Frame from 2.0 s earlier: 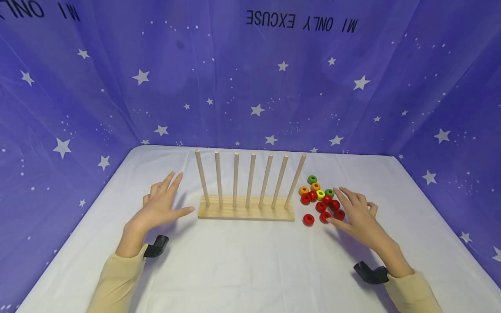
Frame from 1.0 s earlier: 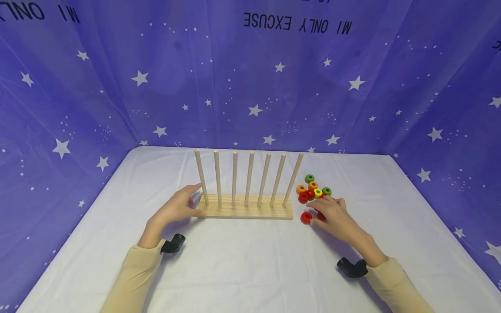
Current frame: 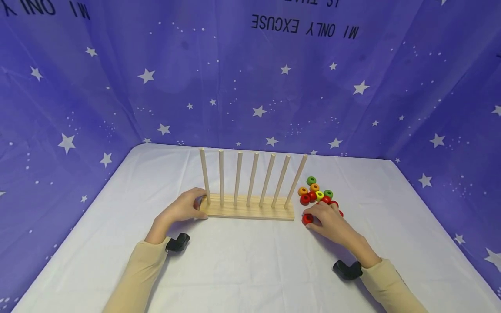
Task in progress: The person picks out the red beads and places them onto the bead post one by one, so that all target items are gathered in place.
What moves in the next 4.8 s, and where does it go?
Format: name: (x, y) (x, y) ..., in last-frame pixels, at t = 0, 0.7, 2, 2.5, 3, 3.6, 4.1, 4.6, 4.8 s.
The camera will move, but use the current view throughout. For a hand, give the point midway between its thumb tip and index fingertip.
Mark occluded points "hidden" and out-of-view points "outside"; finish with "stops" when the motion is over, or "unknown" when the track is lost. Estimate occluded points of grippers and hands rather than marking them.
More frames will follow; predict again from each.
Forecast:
red wooden bead: (308, 219) (310, 209) (315, 171) (314, 162) (310, 157) (308, 154) (306, 155) stops
right hand: (305, 223) (307, 211) (313, 171) (312, 161) (308, 155) (306, 151) (304, 154) (303, 156) (303, 158)

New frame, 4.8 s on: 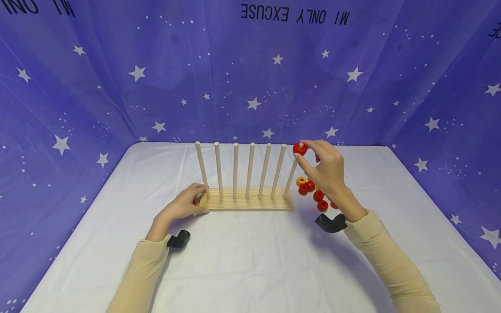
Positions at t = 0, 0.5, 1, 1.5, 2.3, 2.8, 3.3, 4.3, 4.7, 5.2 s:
red wooden bead: (300, 149) (298, 156) (295, 164) (292, 173) (288, 185) (286, 191) (285, 195) stops
right hand: (297, 149) (295, 156) (293, 166) (290, 176) (286, 189) (284, 195) (283, 199) (296, 191) (301, 190) (301, 190)

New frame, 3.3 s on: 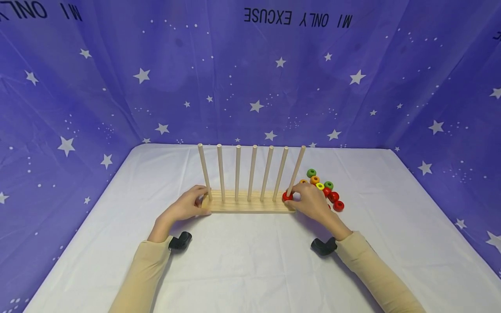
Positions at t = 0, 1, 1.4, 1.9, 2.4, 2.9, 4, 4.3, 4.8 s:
red wooden bead: (305, 192) (305, 192) (305, 192) (305, 192) (304, 192) (305, 192) (309, 183) (310, 177) (313, 172)
right hand: (286, 201) (299, 193) (303, 192) (304, 192) (303, 194) (303, 194) (307, 183) (308, 177) (311, 172)

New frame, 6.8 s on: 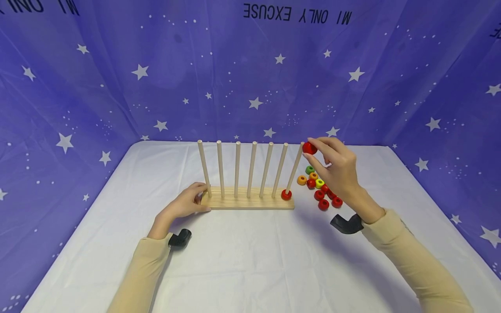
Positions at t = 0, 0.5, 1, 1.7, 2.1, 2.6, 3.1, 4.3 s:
red wooden bead: (309, 148) (307, 145) (305, 142) (302, 145) (301, 149) (299, 155) (297, 162) (291, 179)
right hand: (306, 148) (303, 143) (301, 141) (299, 144) (298, 149) (295, 158) (293, 165) (288, 182)

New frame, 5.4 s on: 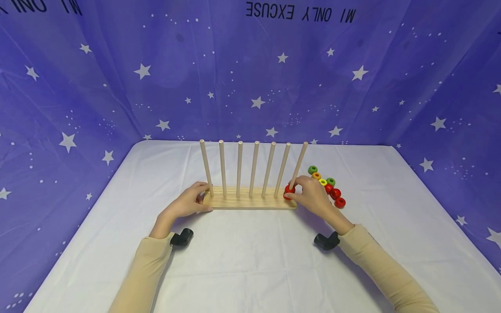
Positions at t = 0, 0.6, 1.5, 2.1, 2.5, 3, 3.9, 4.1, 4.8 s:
red wooden bead: (313, 184) (313, 184) (313, 184) (315, 184) (315, 184) (317, 183) (319, 177) (319, 175) (318, 166)
right hand: (286, 193) (295, 192) (313, 184) (313, 184) (312, 184) (313, 184) (318, 177) (317, 174) (316, 166)

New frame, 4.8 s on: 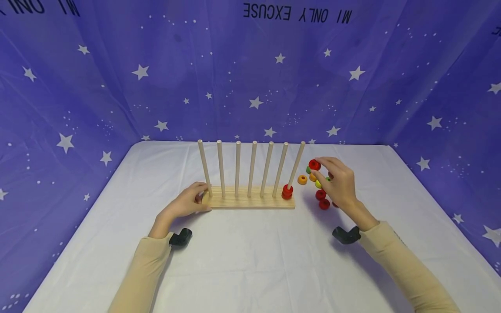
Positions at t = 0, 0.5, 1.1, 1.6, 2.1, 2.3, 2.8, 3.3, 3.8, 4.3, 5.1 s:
red wooden bead: (315, 164) (314, 160) (312, 154) (308, 148) (304, 144) (303, 143) (302, 142) (303, 142) (302, 145) (300, 151) (296, 165)
right hand: (313, 166) (314, 162) (312, 154) (308, 148) (304, 145) (303, 143) (302, 141) (302, 142) (301, 145) (300, 152) (296, 166)

